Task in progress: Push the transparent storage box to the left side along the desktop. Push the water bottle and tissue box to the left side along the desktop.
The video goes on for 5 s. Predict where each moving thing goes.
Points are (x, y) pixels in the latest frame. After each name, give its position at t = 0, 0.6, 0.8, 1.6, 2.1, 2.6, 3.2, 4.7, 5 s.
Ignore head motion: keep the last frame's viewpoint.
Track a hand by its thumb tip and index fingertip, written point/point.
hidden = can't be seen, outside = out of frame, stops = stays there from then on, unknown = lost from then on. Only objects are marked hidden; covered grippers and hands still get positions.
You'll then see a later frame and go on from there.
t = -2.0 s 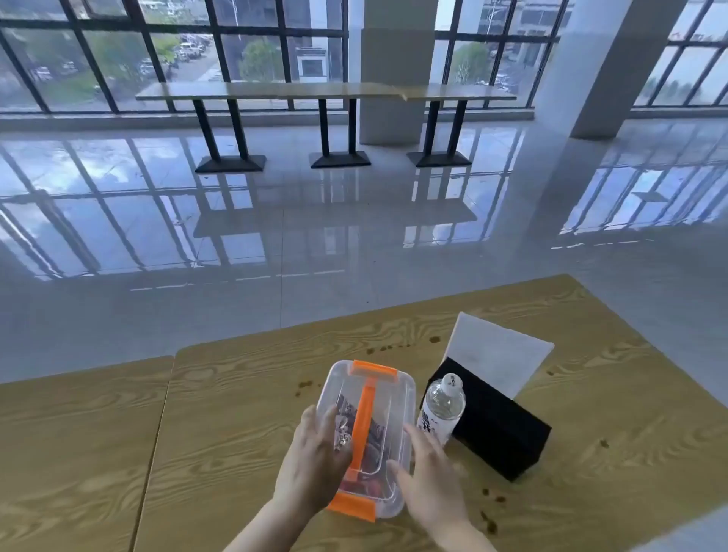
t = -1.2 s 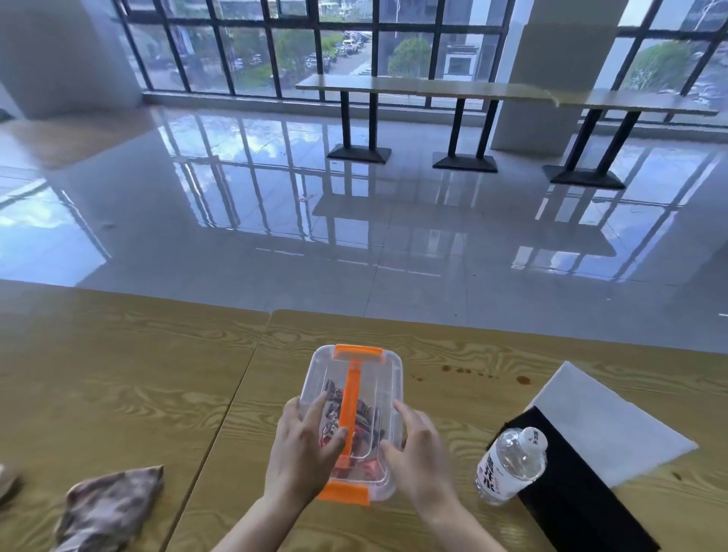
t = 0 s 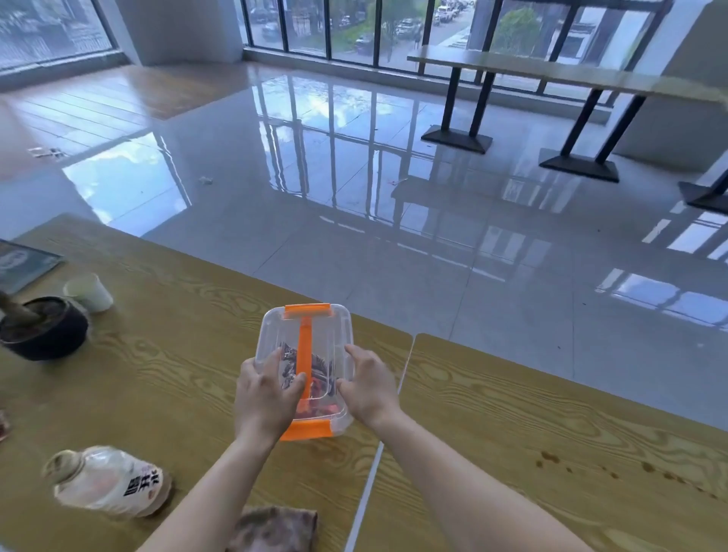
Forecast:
clear storage box with orange handle: (305, 369) (282, 376) (281, 375) (268, 372) stops
clear water bottle with white cap: outside outside outside outside outside outside outside (608, 490) (500, 438)
white acrylic sign stand: outside outside outside outside outside outside outside (726, 450) (596, 395)
left hand: (301, 375)/(279, 351) (274, 381)/(250, 360) (278, 378)/(251, 355) (388, 402)/(367, 354) (534, 469)/(515, 407) outside/(724, 529) outside (678, 519)/(670, 485) (547, 450)/(532, 416)
right hand: (346, 380)/(344, 352) (316, 380)/(315, 345) (307, 381)/(312, 347) (398, 404)/(409, 365) (564, 484)/(580, 439) outside outside outside outside

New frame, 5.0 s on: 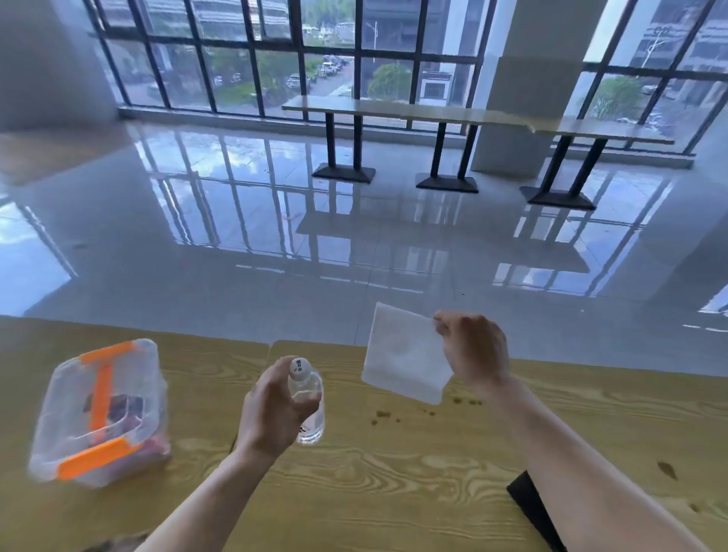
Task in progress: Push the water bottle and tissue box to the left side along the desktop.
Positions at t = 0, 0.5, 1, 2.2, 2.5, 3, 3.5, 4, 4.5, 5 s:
clear water bottle with white cap: (306, 401) (206, 371) (188, 360) (186, 362) (183, 360) (178, 356) stops
white acrylic sign stand: (406, 353) (290, 343) (238, 336) (238, 346) stops
black rectangular tissue box: (535, 506) (535, 506) (535, 506) (535, 506) (535, 506) (535, 506) (535, 506) (535, 506) (622, 544) (582, 515)
left hand: (319, 393)/(304, 369) (208, 357)/(192, 340) (187, 343)/(173, 329) (181, 330)/(160, 302) (197, 337)/(181, 305) (269, 371)/(259, 336) (394, 417)/(388, 372) (553, 494)/(564, 435) (569, 518)/(607, 478) (546, 506)/(576, 467)
right hand: (455, 339)/(452, 339) (316, 314)/(309, 315) (249, 305)/(244, 308) (239, 315)/(239, 307) (252, 312)/(253, 297) (316, 350)/(320, 333) (456, 411)/(463, 386) (599, 522)/(628, 476) outside/(641, 500) (594, 551)/(592, 483)

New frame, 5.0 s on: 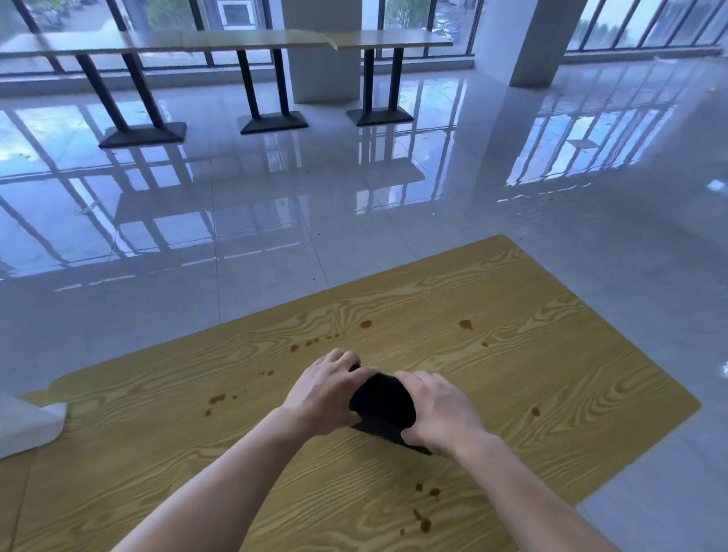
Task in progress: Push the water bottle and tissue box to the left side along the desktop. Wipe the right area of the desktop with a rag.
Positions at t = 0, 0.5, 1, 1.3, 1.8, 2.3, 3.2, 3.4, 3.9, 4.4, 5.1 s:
black rectangular tissue box: (384, 407) (233, 431) (45, 491) (14, 497) (36, 490) (44, 487) (58, 472) stops
left hand: (363, 412)/(380, 366) (194, 454)/(201, 397) outside outside outside outside outside outside outside outside outside/(133, 530)
right hand: (403, 428)/(395, 373) (246, 449)/(227, 397) (40, 502)/(8, 470) outside outside outside outside outside outside outside outside/(170, 534)

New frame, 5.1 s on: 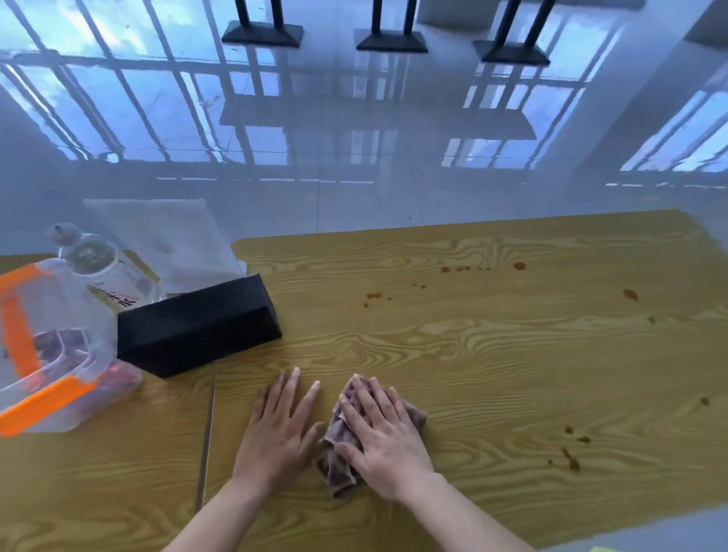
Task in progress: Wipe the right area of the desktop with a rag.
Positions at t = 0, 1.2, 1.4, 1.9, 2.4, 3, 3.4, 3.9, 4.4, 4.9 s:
brown patterned rag: (364, 434) (591, 493) (555, 468) (549, 464) (577, 454) (616, 419) (668, 434) outside outside (704, 357)
left hand: (320, 419)/(313, 380) (471, 440)/(463, 393) (474, 439)/(462, 394) (487, 427)/(476, 382) (489, 424)/(481, 381) (484, 428)/(474, 386) (587, 385)/(582, 350) (605, 378)/(591, 341) stops
right hand: (336, 439)/(344, 394) (576, 484)/(610, 465) (532, 463)/(568, 435) (521, 467)/(533, 421) (549, 465)/(554, 419) (593, 406)/(618, 391) (641, 419)/(662, 404) (711, 418)/outside (724, 396)/outside (682, 342)/(705, 332)

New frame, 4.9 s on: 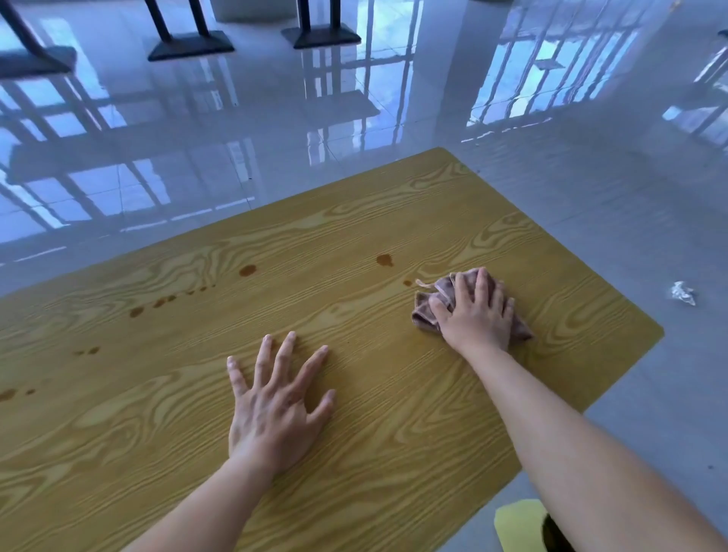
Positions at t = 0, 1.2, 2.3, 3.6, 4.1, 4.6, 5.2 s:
brown patterned rag: (464, 305) (395, 354) (425, 298) (311, 309) (313, 318) (289, 298) (244, 270)
left hand: (333, 389)/(322, 342) (334, 379)/(323, 349) (336, 329)/(318, 297) (235, 364)/(205, 334) (229, 369)/(203, 342) (225, 371)/(202, 344) (158, 397)/(130, 364)
right hand: (434, 298)/(461, 276) (366, 373)/(366, 325) (409, 318)/(396, 277) (292, 335)/(276, 295) (299, 343)/(275, 312) (276, 318)/(258, 284) (215, 283)/(218, 253)

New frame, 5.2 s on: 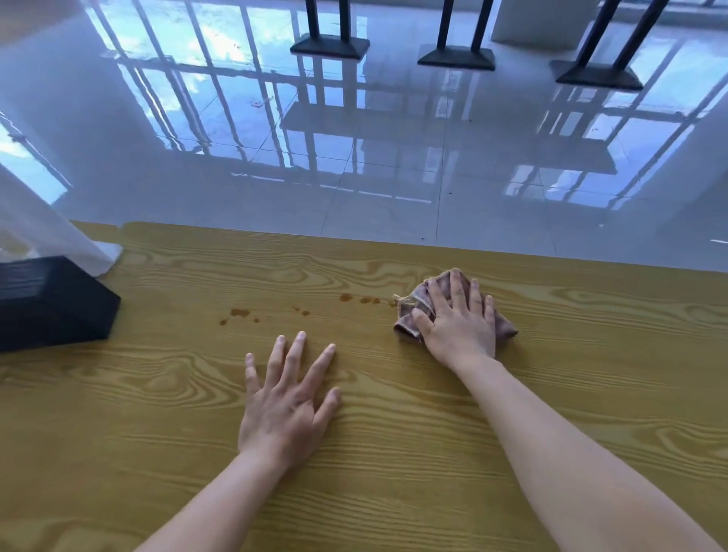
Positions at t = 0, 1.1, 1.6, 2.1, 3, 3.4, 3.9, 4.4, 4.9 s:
brown patterned rag: (447, 310) (388, 362) (376, 344) (372, 345) (321, 342) (275, 319) (269, 297) (272, 307) (223, 291)
left hand: (335, 389)/(327, 344) (324, 385)/(313, 349) (323, 387)/(310, 351) (284, 387)/(278, 358) (232, 391)/(203, 347) (215, 388)/(207, 351) (214, 388)/(205, 351) (166, 386)/(161, 350) (138, 407)/(111, 368)
right hand: (417, 308)/(431, 279) (363, 380)/(355, 333) (352, 361)/(340, 321) (346, 363)/(342, 319) (295, 359)/(289, 320) (246, 334)/(248, 299) (244, 308)/(241, 277) (239, 319)/(249, 285) (188, 308)/(200, 275)

